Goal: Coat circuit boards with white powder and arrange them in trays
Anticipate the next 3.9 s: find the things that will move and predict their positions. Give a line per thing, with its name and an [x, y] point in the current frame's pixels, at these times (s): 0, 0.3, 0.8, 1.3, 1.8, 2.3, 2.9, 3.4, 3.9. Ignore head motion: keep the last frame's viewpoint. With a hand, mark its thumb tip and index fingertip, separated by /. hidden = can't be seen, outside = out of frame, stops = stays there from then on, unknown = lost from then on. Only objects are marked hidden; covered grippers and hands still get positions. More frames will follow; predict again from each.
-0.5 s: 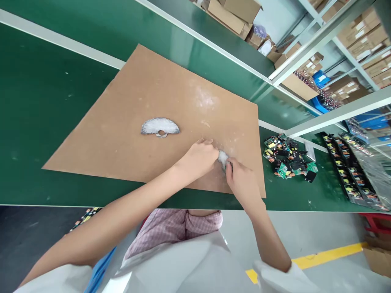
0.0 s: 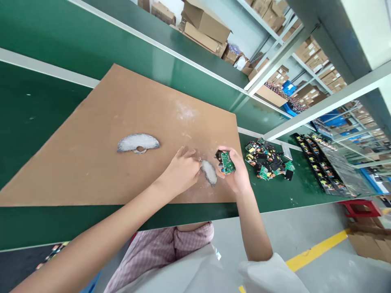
small circuit board: [225, 162] [225, 167] [221, 170] [221, 172] [247, 179] [286, 180] [307, 204] stops
left hand: [199, 168]/[204, 166] [225, 182]/[224, 149] [224, 177]/[226, 153] [223, 166]/[226, 155] [210, 149]/[213, 150] [205, 145]/[203, 140] [111, 158]/[99, 131] [132, 145]/[132, 132] [179, 185]/[178, 162]
right hand: [230, 151]/[218, 151] [227, 152]/[215, 155] [221, 156]/[214, 162] [219, 158]/[214, 163] [250, 170]/[239, 164] [273, 181]/[269, 174] [268, 192]/[260, 181] [262, 192]/[254, 187] [275, 190]/[270, 182]

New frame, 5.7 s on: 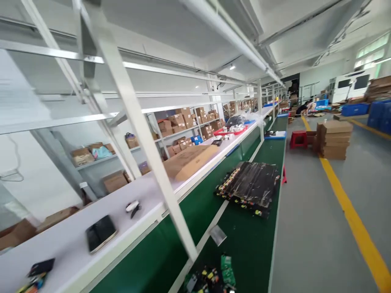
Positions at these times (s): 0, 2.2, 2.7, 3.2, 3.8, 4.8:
small circuit board: hidden [253, 167] [249, 161] [245, 156] [253, 162] [240, 164]

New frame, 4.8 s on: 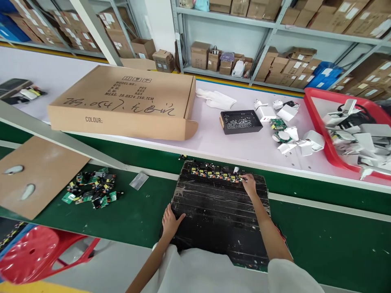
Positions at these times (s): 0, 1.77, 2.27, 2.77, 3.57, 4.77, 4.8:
left hand: [183, 212]/[169, 204] [186, 159]/[184, 157] [187, 174]/[189, 168] unknown
right hand: [244, 179]/[241, 177] [240, 184]/[240, 179] [241, 183]/[240, 179] [242, 183]/[240, 179] [208, 174]/[211, 168] [171, 224]/[170, 224] [165, 223]/[165, 222]

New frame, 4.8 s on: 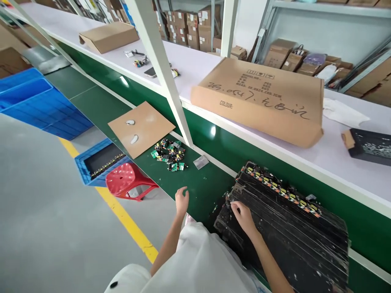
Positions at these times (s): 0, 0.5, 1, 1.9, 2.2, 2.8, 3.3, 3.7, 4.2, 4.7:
small circuit board: hidden [169, 161] [197, 178] [273, 223] [271, 220] [275, 228] [275, 227] [276, 228] [273, 231] [271, 231]
small circuit board: hidden [178, 159] [196, 180] [288, 246] [287, 242] [284, 237] [283, 234] [285, 235] [283, 236] [281, 235]
left hand: [185, 191]/[187, 187] [171, 169]/[176, 162] unknown
right hand: [232, 206]/[229, 205] [175, 169]/[174, 161] [194, 183]/[196, 177] [298, 262]/[294, 251] [292, 253]/[292, 241] [290, 247]/[289, 237] [289, 244]/[286, 235] [292, 245]/[289, 236] [281, 247]/[283, 234] [278, 244]/[280, 234]

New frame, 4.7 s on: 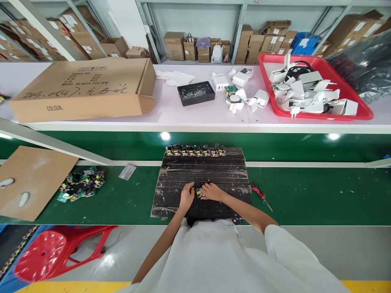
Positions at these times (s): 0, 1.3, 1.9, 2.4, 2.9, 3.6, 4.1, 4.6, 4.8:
small circuit board: [199, 193] [228, 154] [233, 157] stops
small circuit board: [206, 190] [233, 153] [238, 157] stops
small circuit board: hidden hidden hidden hidden [74, 208] [90, 205] [92, 201] [120, 194] [164, 196]
small circuit board: hidden hidden hidden hidden hidden [105, 199] [106, 203] [173, 201] [181, 197]
left hand: [192, 188]/[195, 183] [189, 197]/[194, 190] [190, 196]/[194, 190] [139, 219]/[142, 212] [83, 208]/[80, 203] [90, 207]/[90, 203] [93, 202]/[91, 202] [121, 196]/[119, 193] [162, 199]/[161, 192]
right hand: [200, 199]/[201, 191] [227, 156]/[229, 153] [220, 173]/[220, 176] [167, 218]/[168, 224] [92, 209]/[88, 207] [107, 203]/[103, 198] [106, 205]/[104, 201] [172, 205]/[170, 197] [182, 200]/[178, 195]

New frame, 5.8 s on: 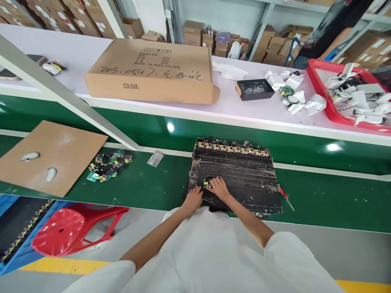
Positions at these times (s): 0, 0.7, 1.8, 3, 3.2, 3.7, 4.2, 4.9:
small circuit board: [205, 184] [198, 157] hidden [198, 156] stops
small circuit board: [210, 182] [204, 156] hidden [206, 157] stops
small circuit board: hidden hidden hidden [114, 185] [115, 185] [118, 190] [194, 189] [207, 179]
small circuit board: hidden hidden hidden [125, 182] [128, 184] [148, 188] [211, 187] [214, 186]
left hand: [200, 199]/[204, 194] [199, 203]/[202, 194] [103, 174]/[91, 169] [116, 194]/[120, 185] [119, 196]/[120, 186] [119, 193]/[119, 185] [192, 191]/[197, 188] [206, 179]/[209, 172]
right hand: [206, 188]/[209, 182] [197, 159]/[200, 156] [169, 195]/[175, 197] [126, 185]/[124, 181] [128, 188]/[127, 187] [147, 189]/[153, 187] [213, 191]/[210, 188] [216, 192]/[215, 184]

